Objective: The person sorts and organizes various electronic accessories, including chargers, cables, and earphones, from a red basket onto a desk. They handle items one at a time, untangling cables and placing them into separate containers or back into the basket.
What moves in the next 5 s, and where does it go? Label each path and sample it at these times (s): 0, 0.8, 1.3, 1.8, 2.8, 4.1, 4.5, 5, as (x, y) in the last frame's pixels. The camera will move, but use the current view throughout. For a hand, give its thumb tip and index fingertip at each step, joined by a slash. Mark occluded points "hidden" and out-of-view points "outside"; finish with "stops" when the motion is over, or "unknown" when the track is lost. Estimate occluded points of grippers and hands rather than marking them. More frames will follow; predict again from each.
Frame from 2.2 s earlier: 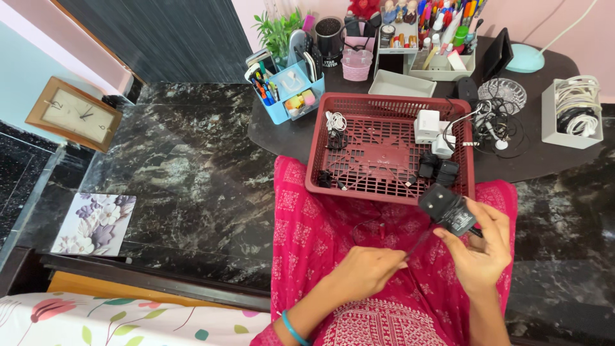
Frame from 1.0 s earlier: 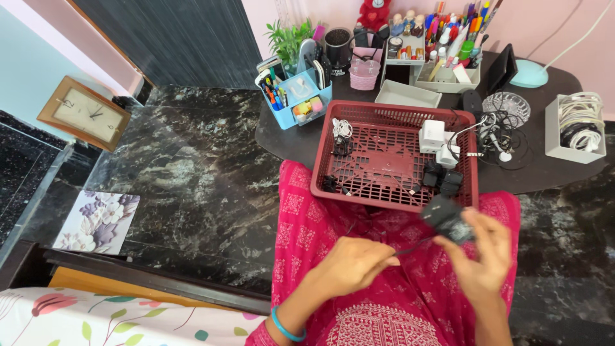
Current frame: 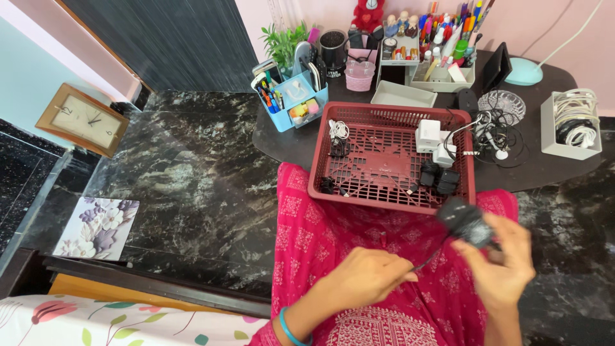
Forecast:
black power adapter with cord: (465, 222) (464, 219) (400, 276) (435, 219) (423, 215) (406, 141) (403, 132) (406, 131)
left hand: (414, 284)/(400, 276) (410, 281)/(417, 269) (394, 233)/(398, 230) (400, 266)/(399, 254) (408, 233)/(407, 210) (400, 145)/(393, 144) (397, 135)/(392, 134) (398, 135)/(394, 135)
right hand: (454, 244)/(481, 218) (464, 240)/(485, 211) (412, 297)/(409, 255) (437, 234)/(454, 208) (447, 223)/(430, 214) (405, 154)/(420, 141) (396, 146)/(416, 132) (396, 154)/(409, 140)

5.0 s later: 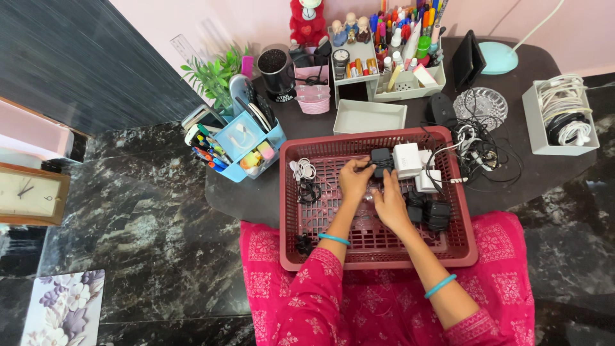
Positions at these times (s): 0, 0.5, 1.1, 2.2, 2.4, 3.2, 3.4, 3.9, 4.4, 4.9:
black wired computer mouse: (439, 108) (439, 108) (439, 108) (431, 102) (427, 101) (505, 13) (461, 44) (365, 109) (134, 145) (309, 188)
tangled bunch of black and white earphones: (476, 148) (476, 148) (476, 148) (476, 148) (476, 148) (476, 148) (476, 148) (475, 152) (474, 156) (490, 153)
left hand: (373, 165)/(368, 165) (358, 159)/(339, 151) (382, 175)/(377, 152) (386, 183)/(382, 173) (377, 182)/(375, 174) (430, 148)/(409, 99) (475, 116)/(427, 19) (440, 130)/(413, 82) (222, 147)/(167, 102) (324, 212)/(301, 178)
right hand: (374, 191)/(387, 171) (374, 213)/(382, 190) (392, 217)/(402, 194) (423, 103)/(441, 97) (419, 116)/(439, 104) (482, 58)/outside (450, 101)/outside (419, 165)/(425, 138) (466, 158)/(476, 136) (492, 128)/(495, 120)

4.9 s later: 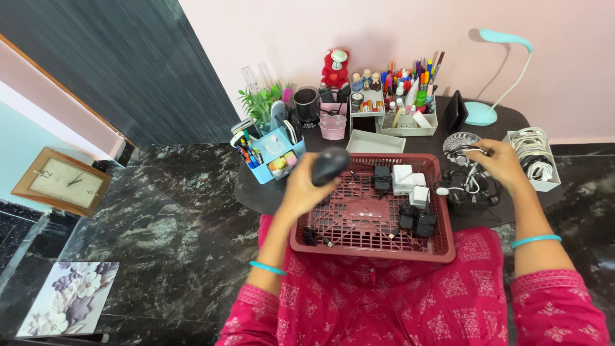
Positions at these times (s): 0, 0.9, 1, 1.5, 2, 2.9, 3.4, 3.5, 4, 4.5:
black wired computer mouse: (330, 165) (413, 140) (412, 136) (409, 87) (265, 61) (257, 135) (416, 151) (410, 138) (320, 117) (373, 126)
tangled bunch of black and white earphones: (470, 179) (455, 185) (452, 187) (451, 194) (447, 193) (455, 200) (456, 200) (445, 195) (453, 187) (466, 184)
left hand: (338, 183)/(325, 159) (423, 148)/(427, 155) (423, 142)/(426, 148) (423, 97)/(429, 99) (277, 63)/(300, 59) (289, 133)/(283, 125) (429, 165)/(425, 165) (425, 149)/(426, 154) (333, 115)/(338, 120) (386, 133)/(380, 135)
right hand: (467, 154)/(470, 150) (472, 163)/(482, 150) (483, 164)/(493, 159) (490, 163)/(496, 162) (437, 200)/(451, 184) (434, 172)/(434, 166) (431, 166)/(431, 157) (429, 177)/(434, 158) (460, 185)/(459, 173) (472, 177)/(479, 169)

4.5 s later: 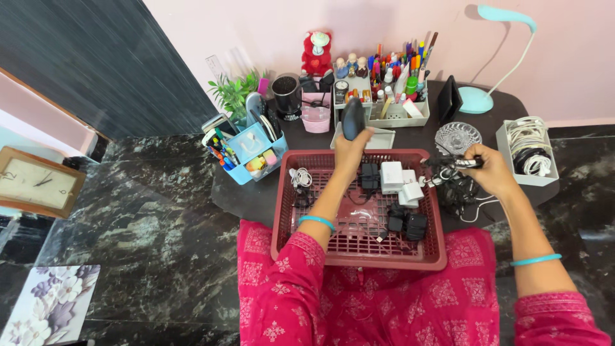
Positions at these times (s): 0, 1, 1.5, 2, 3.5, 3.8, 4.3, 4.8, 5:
black wired computer mouse: (353, 118) (389, 75) (346, 99) (422, 122) (448, 112) (449, 90) (373, 137) (331, 175) (336, 184)
tangled bunch of black and white earphones: (454, 177) (434, 182) (464, 162) (456, 169) (452, 184) (448, 181) (443, 172) (471, 166) (461, 175)
left hand: (366, 128)/(360, 129) (416, 93)/(413, 90) (373, 109)/(370, 109) (441, 142)/(440, 136) (467, 119)/(471, 119) (469, 98)/(477, 95) (388, 149)/(395, 139) (346, 185)/(353, 176) (348, 194)/(360, 186)
right hand: (461, 171)/(468, 163) (430, 174)/(438, 166) (477, 129)/(485, 133) (474, 126)/(472, 143) (448, 170)/(454, 156) (454, 168)/(456, 160) (444, 194)/(428, 166) (507, 157)/(508, 148) (469, 183)/(469, 156)

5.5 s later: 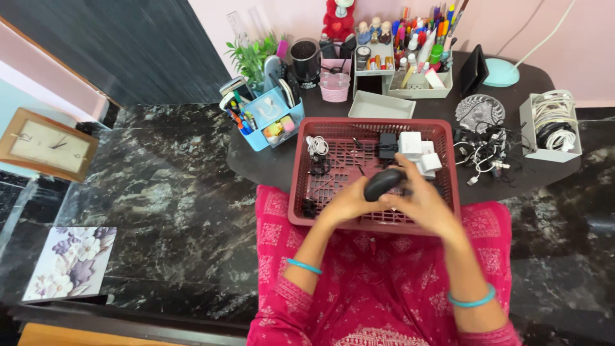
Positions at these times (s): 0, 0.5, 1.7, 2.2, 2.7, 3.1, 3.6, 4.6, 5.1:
black wired computer mouse: (383, 184) (388, 219) (369, 282) (317, 222) (395, 307) (354, 244) (296, 218) (353, 274) (356, 256)
left hand: (390, 208)/(374, 189) (379, 232)/(378, 205) (355, 304)/(365, 262) (318, 246)/(299, 228) (372, 328)/(378, 299) (346, 279)/(332, 237) (300, 235)/(276, 210) (340, 277)/(363, 254) (336, 283)/(333, 244)
right hand: (385, 201)/(397, 158) (400, 231)/(401, 192) (455, 218)/(451, 213) (353, 290)/(349, 274) (407, 275)/(403, 270) (371, 277)/(365, 274) (409, 278)/(411, 264) (566, 242)/(564, 246) (443, 184)/(453, 189)

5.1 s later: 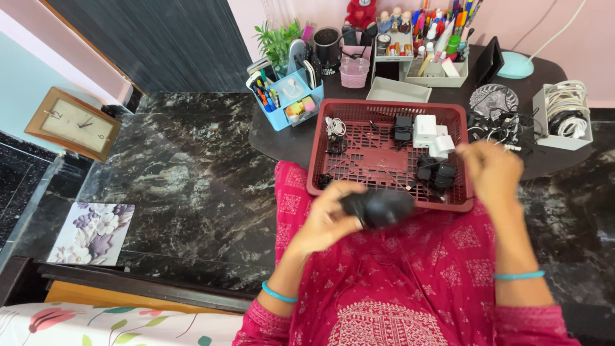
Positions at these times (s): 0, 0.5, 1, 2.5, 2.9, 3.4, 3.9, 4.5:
black wired computer mouse: (378, 208) (339, 165) (423, 253) (355, 183) (365, 193) (395, 217) (377, 212) (404, 172)
left hand: (361, 222)/(361, 188) (340, 179)/(327, 160) (402, 263)/(414, 232) (359, 203)/(341, 180) (362, 209)/(357, 187) (385, 235)/(378, 203) (372, 224)/(373, 195) (393, 168)/(385, 152)
right hand: (460, 149)/(469, 155) (424, 251)/(422, 237) (434, 183)/(431, 179) (396, 229)/(389, 220) (426, 236)/(422, 222) (398, 206)/(395, 199) (380, 231)/(386, 220) (410, 165)/(416, 160)

